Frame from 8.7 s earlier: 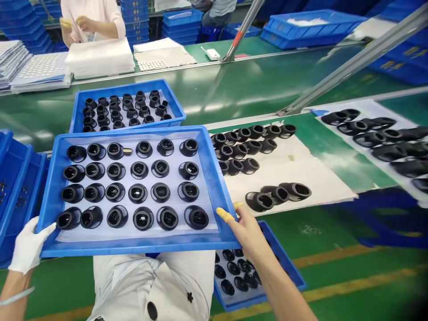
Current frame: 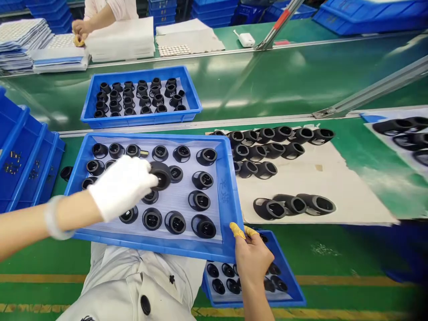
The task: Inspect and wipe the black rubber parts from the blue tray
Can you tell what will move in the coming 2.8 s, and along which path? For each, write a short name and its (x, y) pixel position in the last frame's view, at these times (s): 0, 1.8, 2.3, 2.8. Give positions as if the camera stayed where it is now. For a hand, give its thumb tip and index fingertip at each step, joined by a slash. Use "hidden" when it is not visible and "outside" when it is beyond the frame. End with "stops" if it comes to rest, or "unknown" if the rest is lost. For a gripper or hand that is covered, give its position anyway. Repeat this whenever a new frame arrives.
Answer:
blue plastic tray of black rubber parts: (157, 192) (160, 191) (155, 189) (146, 185)
black rubber part: (158, 176) (172, 194) stops
left hand: (144, 185)/(146, 187) (70, 191)/(69, 202) (65, 189)/(58, 206) (60, 191)/(56, 208)

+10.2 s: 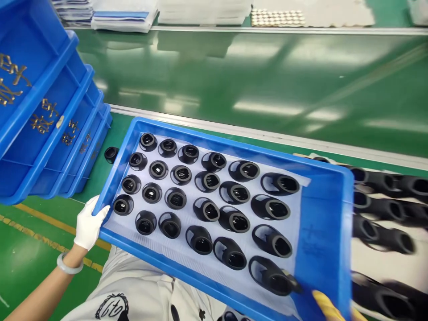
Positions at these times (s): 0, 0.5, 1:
blue plastic tray of black rubber parts: (217, 214) (217, 214) (193, 201)
left hand: (108, 205)/(103, 199) (107, 202)/(102, 196) (165, 223)/(168, 211)

